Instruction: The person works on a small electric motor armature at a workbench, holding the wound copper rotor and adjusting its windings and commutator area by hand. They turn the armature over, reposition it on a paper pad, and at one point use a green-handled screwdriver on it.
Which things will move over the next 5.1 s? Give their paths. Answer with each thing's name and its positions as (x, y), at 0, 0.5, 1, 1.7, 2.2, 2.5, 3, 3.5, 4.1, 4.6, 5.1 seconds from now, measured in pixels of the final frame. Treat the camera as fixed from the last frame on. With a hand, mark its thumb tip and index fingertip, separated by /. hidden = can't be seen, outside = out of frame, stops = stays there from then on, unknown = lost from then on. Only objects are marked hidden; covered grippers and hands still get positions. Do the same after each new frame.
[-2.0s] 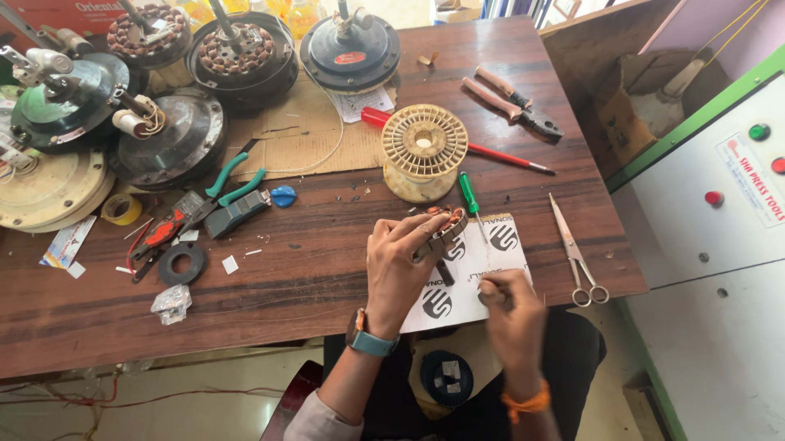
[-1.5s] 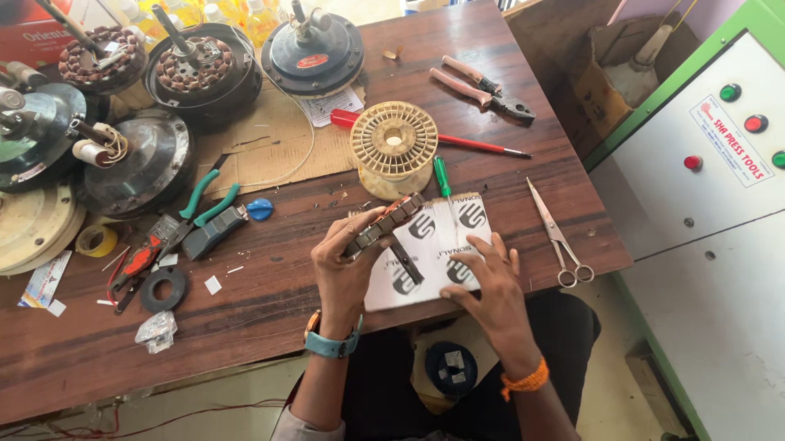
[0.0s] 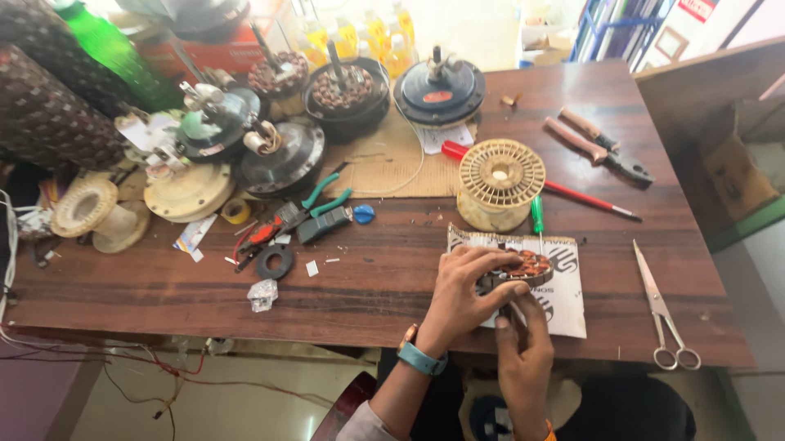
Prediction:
copper-wound motor armature: (515, 271) (504, 263) (472, 259) (454, 265) (470, 264) (474, 264) (483, 261) (492, 258) (488, 263) (478, 261) (479, 266)
left hand: (522, 290)/(515, 261) (520, 288)/(507, 254) (476, 280)/(466, 247) (453, 283)/(437, 244) (471, 284)/(465, 259) (479, 283)/(471, 258) (489, 282)/(481, 256) (497, 281)/(489, 256) (493, 285)/(486, 259) (482, 284)/(475, 260) (483, 287)/(475, 261)
right hand: (502, 318)/(516, 289) (483, 303)/(492, 280) (501, 304)/(489, 296) (477, 311)/(467, 316) (488, 313)/(479, 317) (492, 314)/(482, 317) (491, 314)/(493, 312) (499, 310)/(503, 308) (492, 319)/(497, 317) (474, 317)/(479, 315) (477, 315)/(483, 312)

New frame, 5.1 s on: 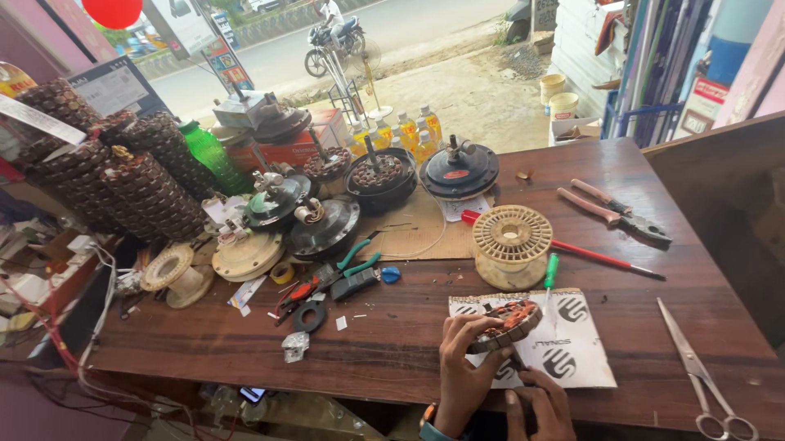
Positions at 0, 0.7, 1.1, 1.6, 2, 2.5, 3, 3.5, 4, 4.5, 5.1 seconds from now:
copper-wound motor armature: (505, 330) (498, 330) (498, 322) (501, 312) (504, 313) (500, 316) (502, 325) (517, 328) (527, 330) stops
left hand: (509, 350)/(498, 322) (502, 351)/(492, 324) (505, 344)/(494, 317) (497, 329)/(494, 303) (500, 330)/(497, 304) (501, 336)/(494, 311) (502, 348)/(494, 320) (517, 356)/(513, 319) (515, 355)/(531, 323) (512, 358)/(521, 318) (524, 352)/(528, 322)
right hand: (509, 386)/(515, 383) (507, 393)/(512, 389) (512, 387)/(517, 382) (503, 374)/(508, 369) (501, 363)/(506, 359) (489, 374)/(496, 367) (497, 383)/(502, 385) (521, 409)/(525, 409) (578, 403)/(570, 393) (531, 379)/(528, 360) (613, 356)/(580, 338)

